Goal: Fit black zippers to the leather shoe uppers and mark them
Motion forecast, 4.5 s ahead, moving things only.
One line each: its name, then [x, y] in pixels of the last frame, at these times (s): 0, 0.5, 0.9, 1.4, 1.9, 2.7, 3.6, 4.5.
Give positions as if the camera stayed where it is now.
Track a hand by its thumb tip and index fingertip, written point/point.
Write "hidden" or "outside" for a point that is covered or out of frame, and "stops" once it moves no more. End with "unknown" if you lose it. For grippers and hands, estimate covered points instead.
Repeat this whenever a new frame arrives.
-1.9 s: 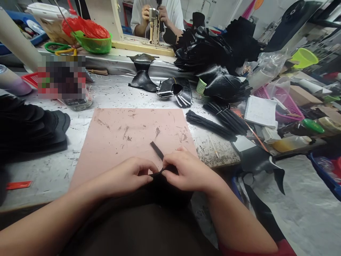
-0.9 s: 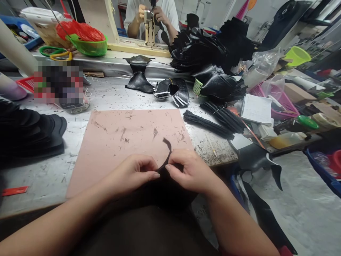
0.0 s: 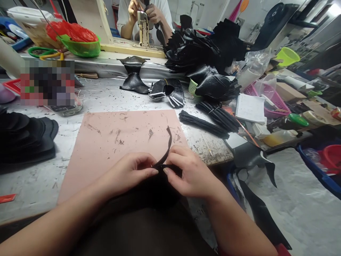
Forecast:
black leather shoe upper: [160, 192] [162, 194] [161, 194] [160, 194] [160, 192] [153, 188] [157, 192] [158, 189]
left hand: [159, 171]/[155, 174] [158, 172]/[159, 174] [158, 175]/[161, 177] [157, 174]/[163, 174] [161, 171]/[157, 178] [156, 164]/[157, 167] [158, 169]/[161, 169] [157, 164]/[150, 171]
right hand: [168, 169]/[171, 173] [166, 175]/[168, 180] [165, 173]/[168, 178] [165, 170]/[169, 178] [163, 169]/[167, 174] [164, 164]/[161, 169] [165, 168]/[169, 172] [162, 163]/[165, 168]

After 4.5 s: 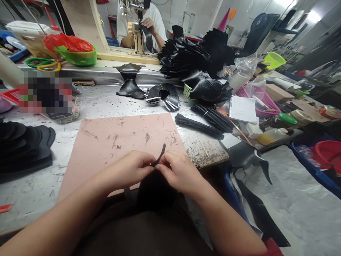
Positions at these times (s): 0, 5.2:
right hand: [158, 165]/[161, 170] [194, 108]/[190, 106]

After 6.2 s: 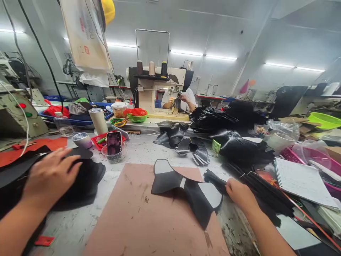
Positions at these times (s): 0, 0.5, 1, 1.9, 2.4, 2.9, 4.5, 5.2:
black leather shoe upper with grey lining patches: [184, 186] [184, 186] [184, 186] [184, 186] [184, 186] [184, 186] [158, 169] [152, 195]
black zipper: hidden hidden hidden hidden hidden outside [136, 246] [136, 246]
black zipper: hidden hidden hidden hidden hidden outside [147, 241] [147, 241]
bundle of black zippers: [226, 186] [231, 189] [230, 190] [235, 186] [234, 187] [242, 187] [235, 195] [235, 195]
left hand: [79, 162]/[91, 155] [200, 186]/[199, 185] [227, 190]/[225, 185] [229, 176]/[228, 172] [233, 180]/[230, 177] [233, 179]/[230, 174] [155, 164]/[157, 166] [120, 219]/[120, 224]
right hand: [228, 186]/[228, 190] [232, 190]/[230, 188] [233, 189]/[232, 192] [230, 188]/[229, 188] [237, 189]/[235, 192] outside [143, 215]/[145, 206] [149, 214]/[150, 235]

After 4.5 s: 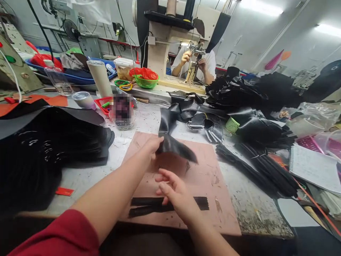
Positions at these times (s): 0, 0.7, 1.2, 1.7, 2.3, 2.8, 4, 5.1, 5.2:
black leather shoe upper with grey lining patches: [169, 139] [164, 162] [166, 170] [165, 171] [165, 168] [163, 170] [161, 169] stops
black zipper: [157, 210] [157, 210] [144, 211] [143, 211] [152, 209] [155, 208] [163, 209] [170, 206] [170, 206]
left hand: [166, 133]/[167, 136] [133, 182]/[132, 185] [130, 226]/[137, 226] [135, 226]/[138, 226] [141, 223]/[139, 224] [150, 217]/[151, 203] [160, 225]/[159, 204] [160, 224]/[165, 201] [160, 224]/[166, 199]
right hand: [159, 181]/[158, 172] [163, 179]/[163, 197] [156, 200]/[158, 197] [154, 201]/[158, 193] [166, 194]/[170, 183] [167, 200]/[167, 197] [172, 201]/[172, 192] [173, 193]/[171, 182] [174, 194]/[172, 185]

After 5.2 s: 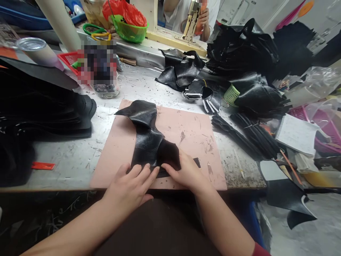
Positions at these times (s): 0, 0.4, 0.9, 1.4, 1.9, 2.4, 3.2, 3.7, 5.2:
black leather shoe upper with grey lining patches: [150, 139] [149, 140] [144, 144] [146, 145] [147, 145] [148, 144] [146, 145] stops
black zipper: [161, 174] [156, 178] [125, 181] [132, 179] [134, 182] [134, 182] [130, 177] [127, 175] [123, 177]
left hand: [152, 190]/[158, 169] [152, 193]/[153, 178] [143, 170]/[145, 164] [153, 175]/[150, 181] [158, 176]/[155, 182] [161, 180]/[154, 181] [162, 177]/[158, 176] [165, 179]/[162, 167] [163, 183]/[165, 181]
right hand: [165, 164]/[163, 155] [164, 164]/[161, 158] [156, 177]/[155, 163] [163, 173]/[164, 176] [164, 174]/[158, 164] [165, 175]/[161, 166] [163, 176]/[161, 174] unknown

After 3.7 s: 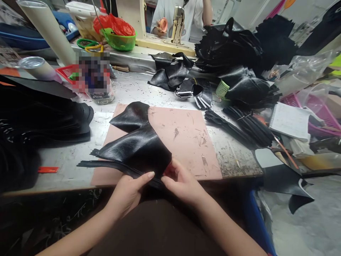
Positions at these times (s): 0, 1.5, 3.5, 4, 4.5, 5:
black leather shoe upper with grey lining patches: [137, 142] [137, 141] [151, 132] stops
black zipper: [123, 169] [119, 171] hidden [137, 173] stops
white marking pen: [235, 158] [235, 158] hidden [194, 164] [189, 166] [188, 167]
left hand: [157, 170]/[156, 161] [156, 175]/[159, 174] unknown

